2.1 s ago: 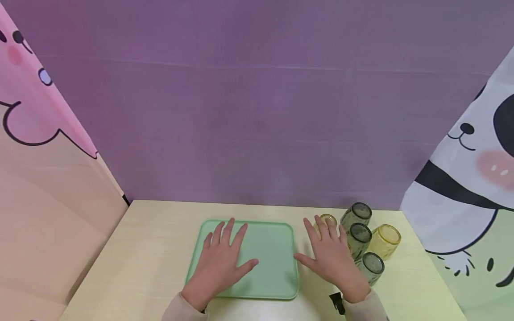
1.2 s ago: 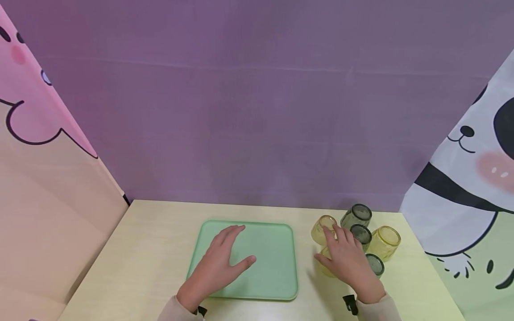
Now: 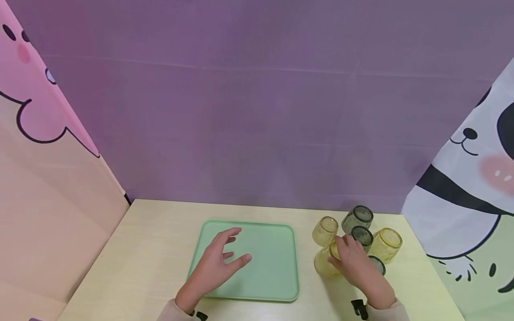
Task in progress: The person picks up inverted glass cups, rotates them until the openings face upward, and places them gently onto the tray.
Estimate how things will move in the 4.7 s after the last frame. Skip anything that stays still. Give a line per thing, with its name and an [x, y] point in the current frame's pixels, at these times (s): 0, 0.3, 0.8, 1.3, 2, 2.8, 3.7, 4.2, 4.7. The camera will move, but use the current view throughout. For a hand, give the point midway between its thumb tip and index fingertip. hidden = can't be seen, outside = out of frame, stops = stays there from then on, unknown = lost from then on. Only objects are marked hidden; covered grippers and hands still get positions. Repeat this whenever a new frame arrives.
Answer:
yellow glass cup: [328, 260] [319, 257] [314, 251] [302, 245] [291, 244] [281, 247] [279, 245] [260, 240] [247, 239]
left hand: [240, 240] [241, 240] [240, 240] [240, 240] [247, 239] [255, 242] [254, 240] [244, 235] [240, 233]
right hand: [322, 246] [316, 241] [311, 239] [307, 238] [299, 238] [287, 240] [287, 239] [291, 236] [300, 237]

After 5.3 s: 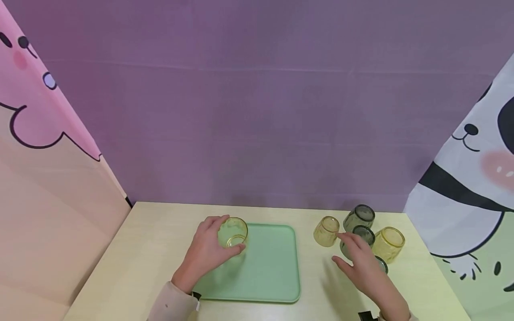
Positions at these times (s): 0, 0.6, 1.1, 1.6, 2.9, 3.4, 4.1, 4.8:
yellow glass cup: [234, 235] [221, 228] [217, 224] stops
small gray glass cup: [378, 267] [378, 267] [365, 272] [364, 272] [354, 268] [342, 264] [317, 257] [301, 250]
left hand: [230, 229] [218, 219] [213, 215] [210, 214] [215, 218] [224, 226] [234, 233] [243, 238]
right hand: [326, 243] [343, 250] [350, 256] [354, 257] [347, 254] [332, 253] [313, 250] [304, 245]

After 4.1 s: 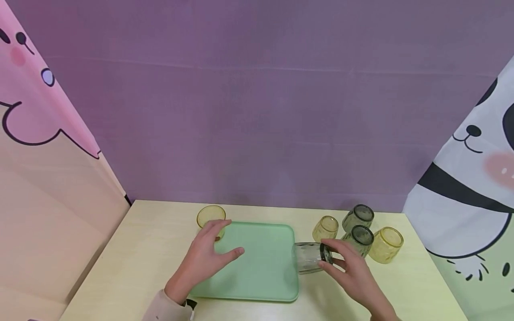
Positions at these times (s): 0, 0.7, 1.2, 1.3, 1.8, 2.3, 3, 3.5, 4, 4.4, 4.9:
small gray glass cup: [313, 257] [296, 250] [291, 248] [289, 248] [283, 251] [281, 253] [277, 251] [260, 242] [252, 235] [248, 229] [246, 224]
left hand: [231, 232] [241, 238] [253, 243] [255, 244] [259, 246] [260, 247] [258, 245] [251, 235] [249, 228] [245, 223] [241, 218]
right hand: [311, 250] [302, 245] [296, 244] [295, 244] [289, 245] [287, 246] [290, 246] [299, 242] [317, 236] [330, 229] [346, 230]

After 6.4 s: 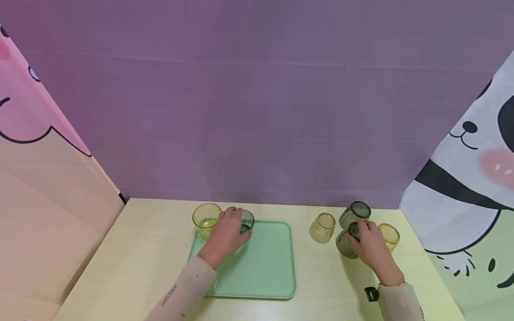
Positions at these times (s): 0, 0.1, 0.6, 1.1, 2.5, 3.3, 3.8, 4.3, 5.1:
large gray-green glass cup: [349, 241] [349, 241] [348, 243] [340, 243] [306, 238] [294, 241] [292, 241] [291, 239] [282, 232]
left hand: [239, 219] [239, 218] [239, 222] [244, 230] [251, 235] [264, 237] [266, 236] [267, 234] [270, 225]
right hand: [344, 226] [344, 226] [343, 228] [336, 231] [315, 233] [303, 234] [301, 234] [301, 234] [325, 226]

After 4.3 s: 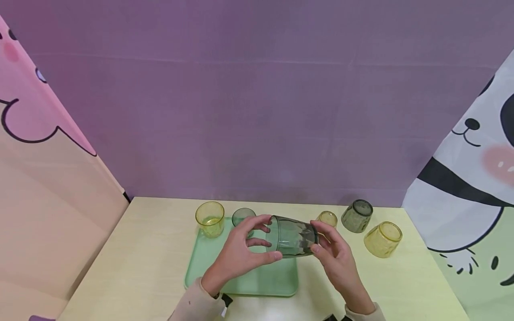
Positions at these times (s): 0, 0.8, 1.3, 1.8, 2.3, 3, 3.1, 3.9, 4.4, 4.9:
large gray-green glass cup: [292, 236] [283, 229] [277, 225] stops
yellow glass cup: [383, 239] [383, 239] [383, 239] [383, 239] [383, 239] [380, 239] [380, 239] [378, 238] [376, 239] [371, 238]
left hand: [269, 232] [272, 223] [271, 219] [272, 218] [271, 216] [273, 213] [273, 213] [274, 215] [274, 215] [270, 216]
right hand: [302, 231] [326, 224] [337, 222] [344, 222] [355, 220] [369, 222] [369, 222] [370, 223] [368, 225] [363, 224]

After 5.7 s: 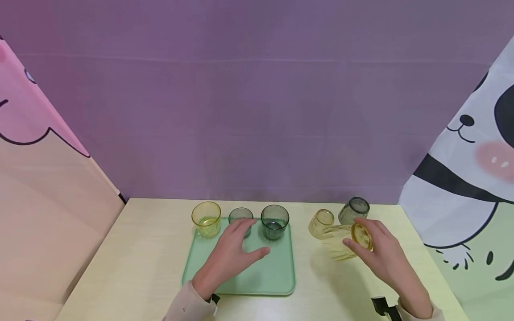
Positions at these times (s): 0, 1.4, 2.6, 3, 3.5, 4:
yellow glass cup: [348, 241] [293, 248] [274, 242] [253, 239] [235, 244] [221, 245]
left hand: [255, 232] [266, 243] [255, 237] [244, 235] [231, 237] [219, 239]
right hand: [339, 228] [299, 237] [291, 235] [294, 232] [300, 230] [307, 223]

